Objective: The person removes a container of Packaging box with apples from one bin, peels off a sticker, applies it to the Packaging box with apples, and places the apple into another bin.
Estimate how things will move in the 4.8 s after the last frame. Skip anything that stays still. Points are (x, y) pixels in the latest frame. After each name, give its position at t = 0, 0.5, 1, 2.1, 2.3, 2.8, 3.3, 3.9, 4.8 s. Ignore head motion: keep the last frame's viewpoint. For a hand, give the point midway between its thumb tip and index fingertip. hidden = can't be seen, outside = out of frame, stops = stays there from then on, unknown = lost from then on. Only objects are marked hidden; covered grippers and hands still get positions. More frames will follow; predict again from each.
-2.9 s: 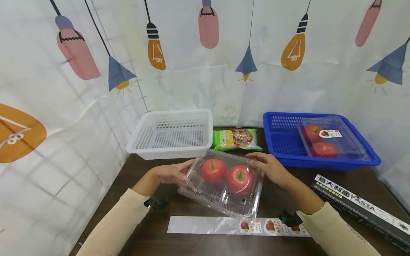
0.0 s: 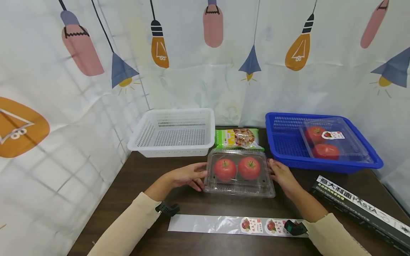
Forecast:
white sticker backing strip: (240, 225) (240, 225) (240, 225) (231, 227) (231, 227) (231, 220) (228, 216) (228, 212) (228, 216)
fruit label sticker: (252, 225) (252, 225) (252, 225) (242, 228) (242, 228) (243, 221) (242, 218) (240, 213) (249, 211)
left hand: (202, 170) (192, 206) (204, 220) (219, 227) (221, 226) (225, 219) (225, 209) (220, 210) (218, 215)
right hand: (265, 161) (272, 200) (282, 219) (274, 222) (274, 222) (253, 219) (227, 222) (232, 220) (249, 212)

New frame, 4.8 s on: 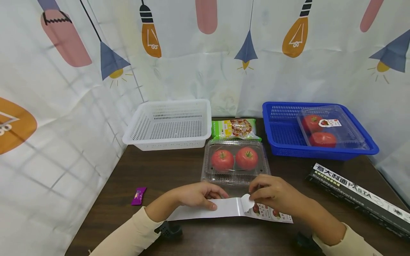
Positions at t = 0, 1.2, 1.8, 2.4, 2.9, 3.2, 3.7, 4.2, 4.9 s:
fruit label sticker: (247, 203) (252, 185) (247, 169) (238, 161) stops
left hand: (217, 207) (216, 209) (196, 176) (201, 162) stops
right hand: (247, 204) (255, 182) (241, 164) (229, 157) (228, 159) (228, 160) (227, 160) (224, 153) (230, 144)

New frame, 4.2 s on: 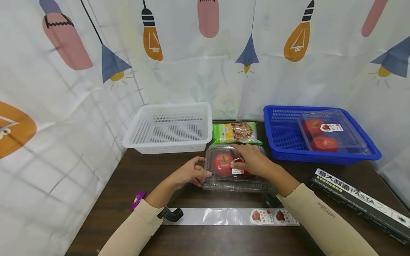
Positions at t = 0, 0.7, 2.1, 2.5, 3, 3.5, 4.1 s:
clear plastic box with two apples: (236, 168) (236, 168) (234, 172) (238, 174) (242, 175) (243, 173) (250, 148)
fruit label sticker: (238, 166) (238, 165) (235, 167) (239, 168) (239, 168) (239, 162) (243, 138)
left hand: (203, 167) (203, 168) (199, 168) (204, 185) (214, 172) (216, 166) (220, 143)
right hand: (225, 157) (231, 148) (242, 159) (250, 162) (252, 175) (255, 169) (302, 131)

